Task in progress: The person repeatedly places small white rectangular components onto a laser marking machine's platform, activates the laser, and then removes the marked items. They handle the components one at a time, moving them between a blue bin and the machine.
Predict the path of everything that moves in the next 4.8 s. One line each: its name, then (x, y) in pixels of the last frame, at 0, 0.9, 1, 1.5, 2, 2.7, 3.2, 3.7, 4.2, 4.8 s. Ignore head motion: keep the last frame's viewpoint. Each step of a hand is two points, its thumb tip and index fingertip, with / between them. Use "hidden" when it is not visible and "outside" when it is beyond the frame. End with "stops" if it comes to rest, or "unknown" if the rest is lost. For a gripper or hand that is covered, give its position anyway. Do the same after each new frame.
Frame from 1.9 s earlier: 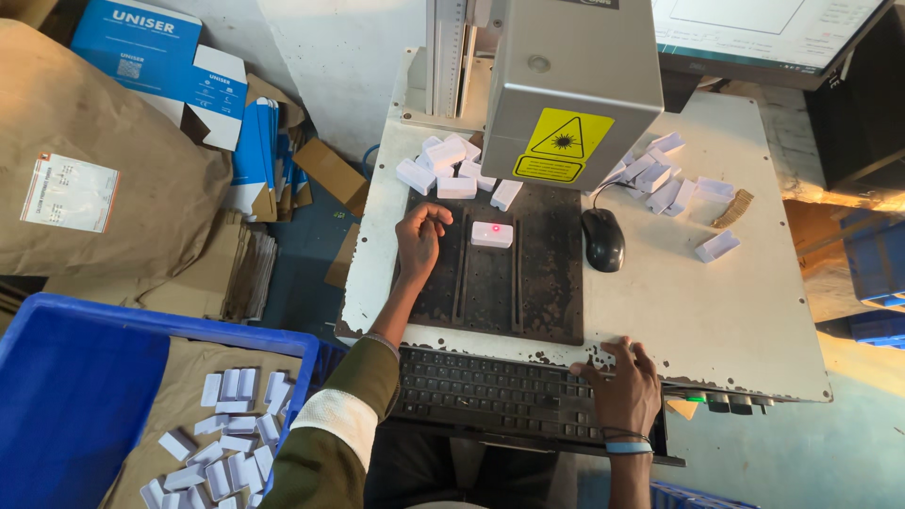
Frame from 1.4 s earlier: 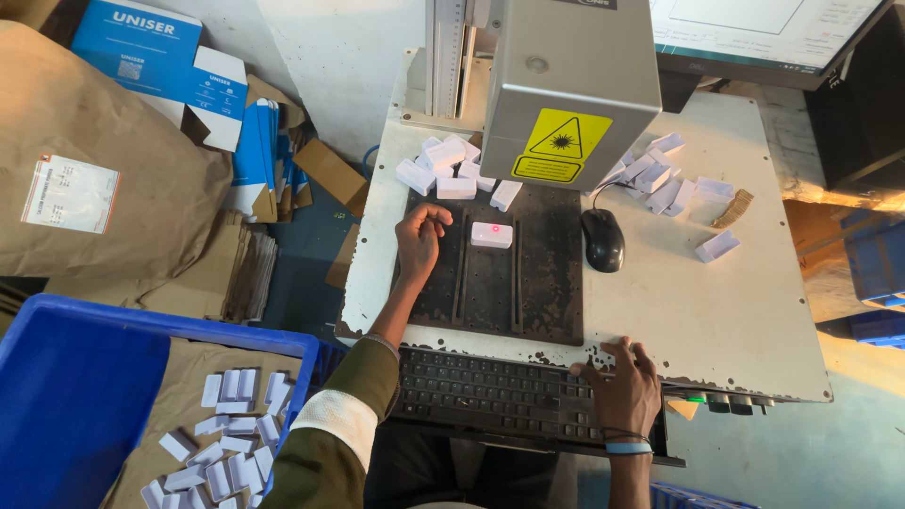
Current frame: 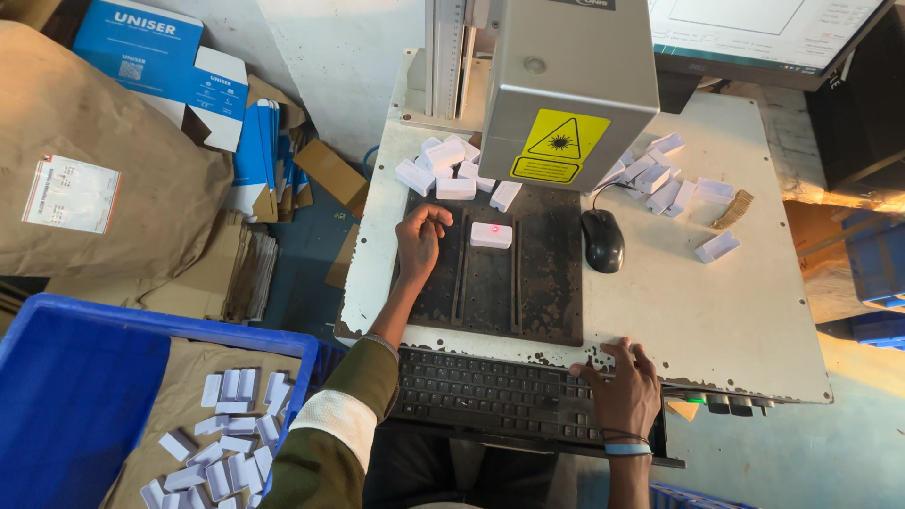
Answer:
small white rectangular component: (491, 235) (491, 235) (491, 235) (491, 235) (491, 235) (491, 235) (493, 231) (424, 201) (428, 195) (428, 195)
small white rectangular component: (717, 246) (717, 246) (717, 246) (717, 246) (717, 246) (717, 246) (717, 246) (717, 246) (712, 260) (500, 240)
left hand: (428, 215)/(450, 215) (431, 216)/(451, 216) (431, 216)/(451, 216) (435, 218)/(451, 209) (449, 226)/(456, 203) (486, 250)/(484, 210) (485, 234)/(480, 204) (430, 210)/(421, 202) (428, 218)/(438, 213) (486, 260)/(485, 221)
right hand: (569, 368)/(608, 346) (569, 368)/(608, 346) (570, 367)/(610, 345) (569, 367)/(610, 344) (567, 368)/(605, 346) (569, 367)/(606, 345) (573, 365)/(608, 344) (596, 354)/(613, 339) (699, 244)/(715, 234) (522, 222)/(513, 231)

